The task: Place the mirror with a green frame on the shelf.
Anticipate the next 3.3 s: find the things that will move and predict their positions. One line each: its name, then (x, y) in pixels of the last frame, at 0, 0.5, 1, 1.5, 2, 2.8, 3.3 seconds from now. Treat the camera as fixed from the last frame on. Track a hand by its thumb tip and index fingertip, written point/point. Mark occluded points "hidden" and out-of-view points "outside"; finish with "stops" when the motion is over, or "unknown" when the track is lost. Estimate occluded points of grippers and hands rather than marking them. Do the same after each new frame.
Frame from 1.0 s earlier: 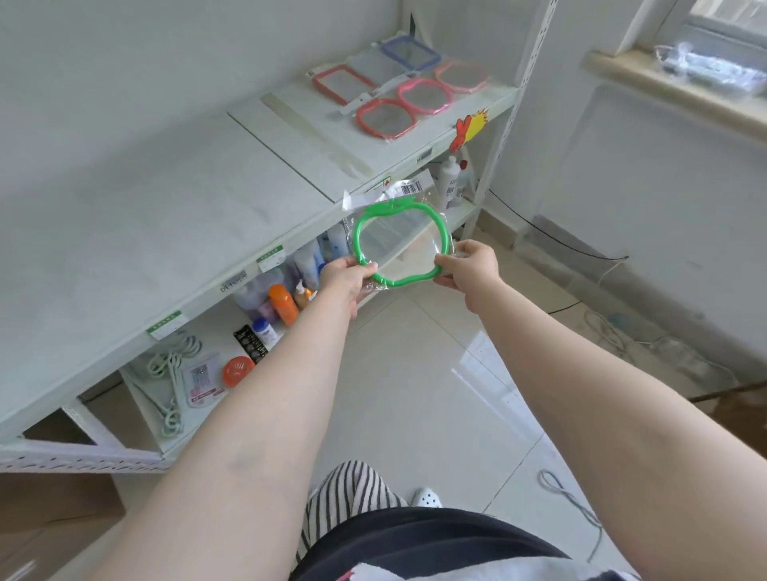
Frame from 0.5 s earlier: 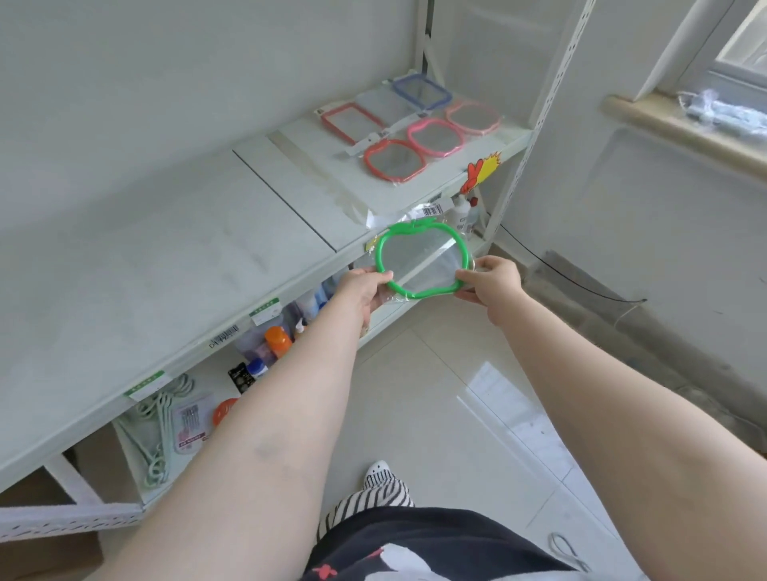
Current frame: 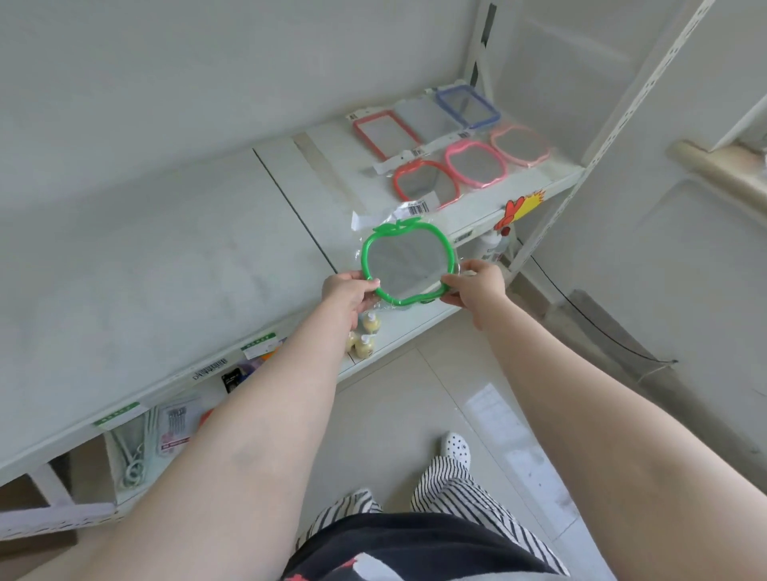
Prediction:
green apple-shaped mirror: (409, 262) (384, 221) (368, 202) (371, 212) stops
left hand: (381, 288)/(375, 280) (372, 246)/(357, 246) (352, 220)/(340, 220) (356, 224)/(328, 228) (402, 211)/(373, 190) (452, 173)/(424, 159) (466, 178)/(434, 164)
right hand: (443, 280)/(455, 268) (421, 223)/(422, 215) (400, 205)/(406, 201) (412, 196)/(425, 194) (422, 198)/(421, 182) (487, 153)/(489, 136) (496, 163)/(502, 141)

